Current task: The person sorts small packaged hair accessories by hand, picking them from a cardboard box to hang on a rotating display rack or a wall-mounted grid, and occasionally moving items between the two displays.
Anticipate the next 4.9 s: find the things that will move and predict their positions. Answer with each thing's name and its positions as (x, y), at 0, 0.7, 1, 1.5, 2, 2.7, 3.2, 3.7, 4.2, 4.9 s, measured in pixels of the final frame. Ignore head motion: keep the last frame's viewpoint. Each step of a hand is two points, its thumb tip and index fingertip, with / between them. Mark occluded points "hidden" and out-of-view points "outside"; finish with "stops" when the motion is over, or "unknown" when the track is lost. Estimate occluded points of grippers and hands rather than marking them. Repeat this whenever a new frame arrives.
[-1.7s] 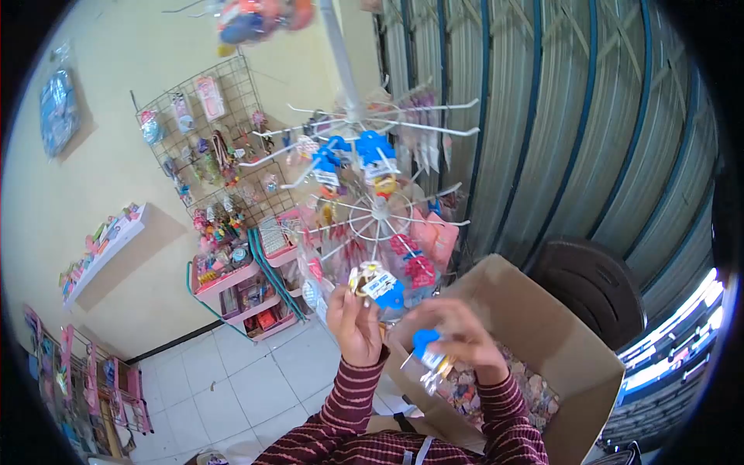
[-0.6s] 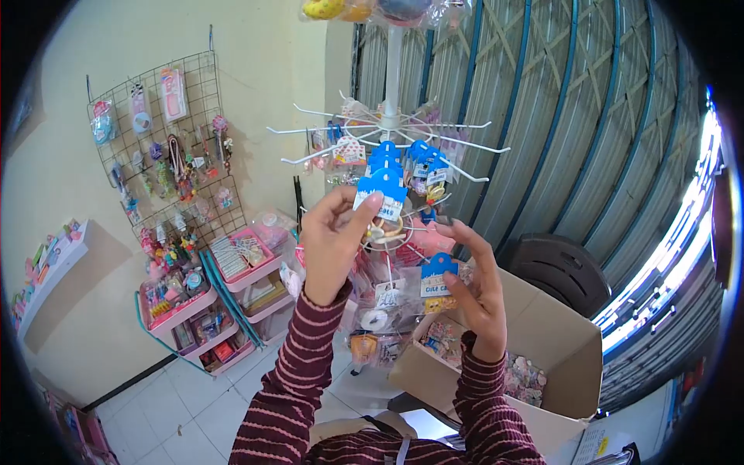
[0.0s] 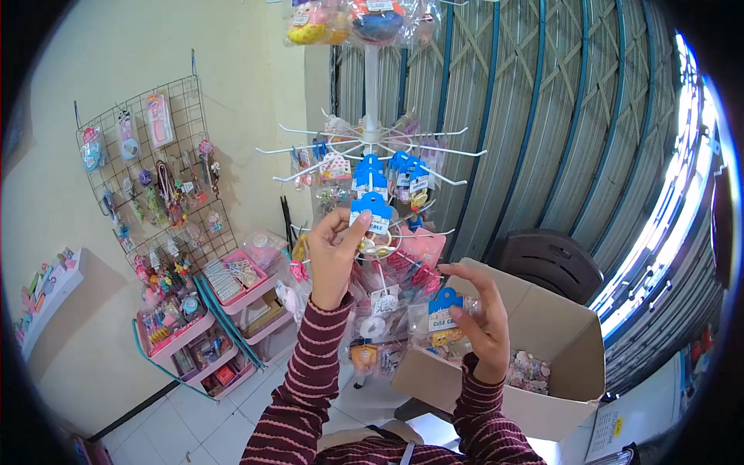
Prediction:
blue-card packet of pale hair accessories: (371, 224) (374, 219) (371, 197) (307, 169) hidden hidden hidden hidden hidden hidden
blue-card packet of yellow hair clips: (445, 319) (440, 322) (439, 322) (452, 320) (442, 312) (456, 314) (459, 318) (464, 315) (454, 234) (448, 215)
left hand: (366, 217)/(368, 221) (368, 211)/(369, 216) (365, 195)/(365, 201) (289, 177)/(287, 178) (251, 181)/(246, 177) (303, 188)/(279, 178) (253, 181)/(234, 180) (253, 174)/(230, 174) (342, 191)/(348, 189) (332, 197)/(345, 200)
right hand: (454, 310)/(458, 273) (447, 312)/(447, 277) (445, 311)/(444, 276) (457, 312)/(460, 277) (447, 307)/(449, 271) (460, 308)/(464, 274) (462, 311)/(466, 277) (469, 308)/(475, 275) (462, 231)/(478, 192) (452, 208)/(457, 177)

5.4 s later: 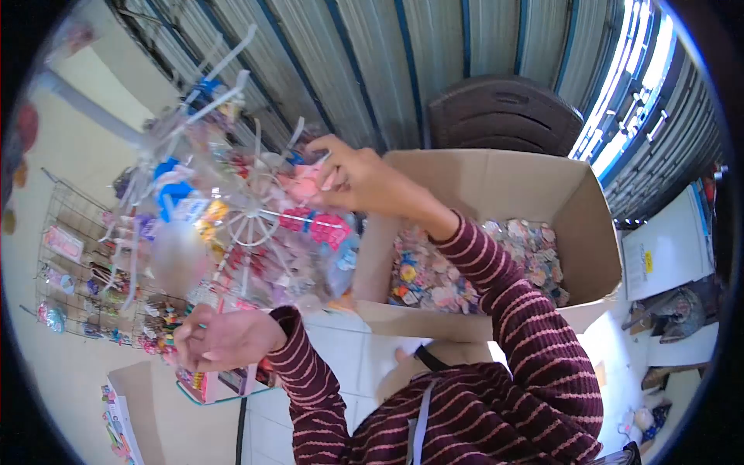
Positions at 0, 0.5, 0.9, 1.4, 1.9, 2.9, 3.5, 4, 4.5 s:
heart-patterned accessory packet: hidden hidden hidden (441, 244) (398, 213) (165, 354) (129, 290) (167, 250) (185, 210)
purple-card accessory packet: hidden hidden (461, 227) (467, 219) (461, 175) (195, 361) (174, 320) (195, 290) (302, 297)
left hand: (200, 353)/(181, 336) (449, 201)/(440, 197) (444, 268)/(439, 252) (435, 239)/(432, 237) (385, 211)/(384, 212) (144, 361)/(147, 352) (105, 289)/(110, 281) (132, 266)/(130, 256) (311, 329)/(298, 323)
right hand: (322, 201)/(316, 154) (468, 216)/(460, 198) (471, 236)/(465, 219) (465, 224)/(465, 221) (456, 169)/(457, 168) (203, 359)/(193, 347) (164, 313)/(164, 304) (176, 270)/(188, 261) (278, 216)/(287, 275)

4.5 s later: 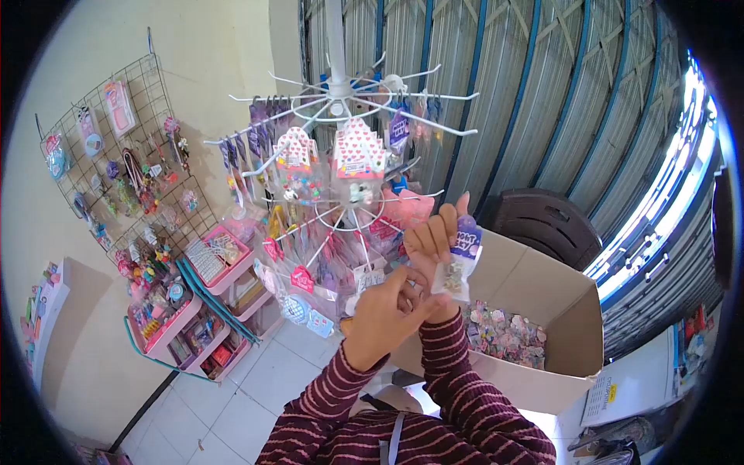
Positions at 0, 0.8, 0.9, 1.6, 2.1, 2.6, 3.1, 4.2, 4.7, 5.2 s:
white rotating display rack: (344, 151) (344, 151) (344, 151) (341, 136) (335, 137) (336, 155) stops
purple-card accessory packet: (459, 260) (470, 224) (499, 192) (476, 151) (482, 152) (427, 132) stops
heart-patterned cat-shaped packet: hidden hidden hidden hidden hidden hidden hidden (531, 283) (522, 239) (479, 197)
heart-patterned accessory packet: hidden hidden hidden hidden hidden hidden hidden hidden (489, 264) (348, 315)
left hand: (435, 296)/(415, 292) (465, 260)/(437, 235) (464, 236)/(434, 205) (429, 190)/(410, 154) (425, 190)/(407, 154) (440, 219)/(425, 207) (541, 261)/(540, 255) (499, 303)/(497, 302) (481, 263)/(482, 260) (335, 319)/(330, 317)
right hand: (464, 201)/(455, 241) (472, 225)/(456, 217) (504, 187)/(481, 180) (484, 138)/(469, 149) (485, 137)/(472, 148) (428, 170)/(413, 190) (547, 269)/(540, 274) (538, 283)/(530, 285) (532, 236)/(515, 233) (485, 212)/(468, 178)

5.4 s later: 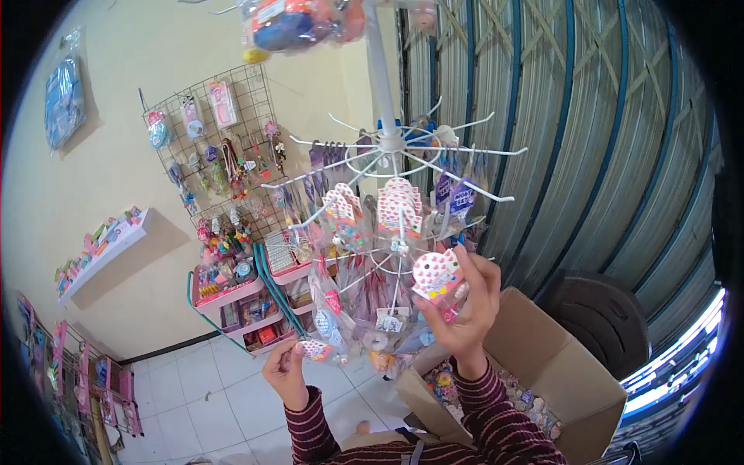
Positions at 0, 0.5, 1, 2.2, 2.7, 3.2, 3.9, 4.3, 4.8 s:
heart-patterned cat-shaped packet: (438, 280) (417, 264) (409, 233) hidden hidden hidden hidden hidden hidden
heart-patterned accessory packet: (317, 350) (328, 343) (404, 277) (405, 244) (406, 222) stops
purple-card accessory packet: hidden hidden hidden hidden hidden hidden (520, 384) (560, 349) (297, 337)
purple-card accessory packet: hidden hidden hidden hidden hidden (534, 395) (545, 382) (574, 349) (414, 353)
left hand: (299, 347)/(297, 344) (308, 335)/(306, 331) (376, 262)/(375, 251) (396, 221)/(387, 207) (548, 384)/(555, 380) (485, 400)/(486, 393) (524, 380)/(520, 374) (561, 348)/(559, 342) (282, 329)/(295, 326)
right hand: (423, 299)/(460, 250) (405, 280)/(439, 239) (397, 263)/(431, 218) (416, 274)/(423, 272) (500, 361)/(501, 353) (539, 401)/(539, 397) (549, 383)/(551, 381) (581, 346)/(580, 348) (426, 353)/(436, 343)

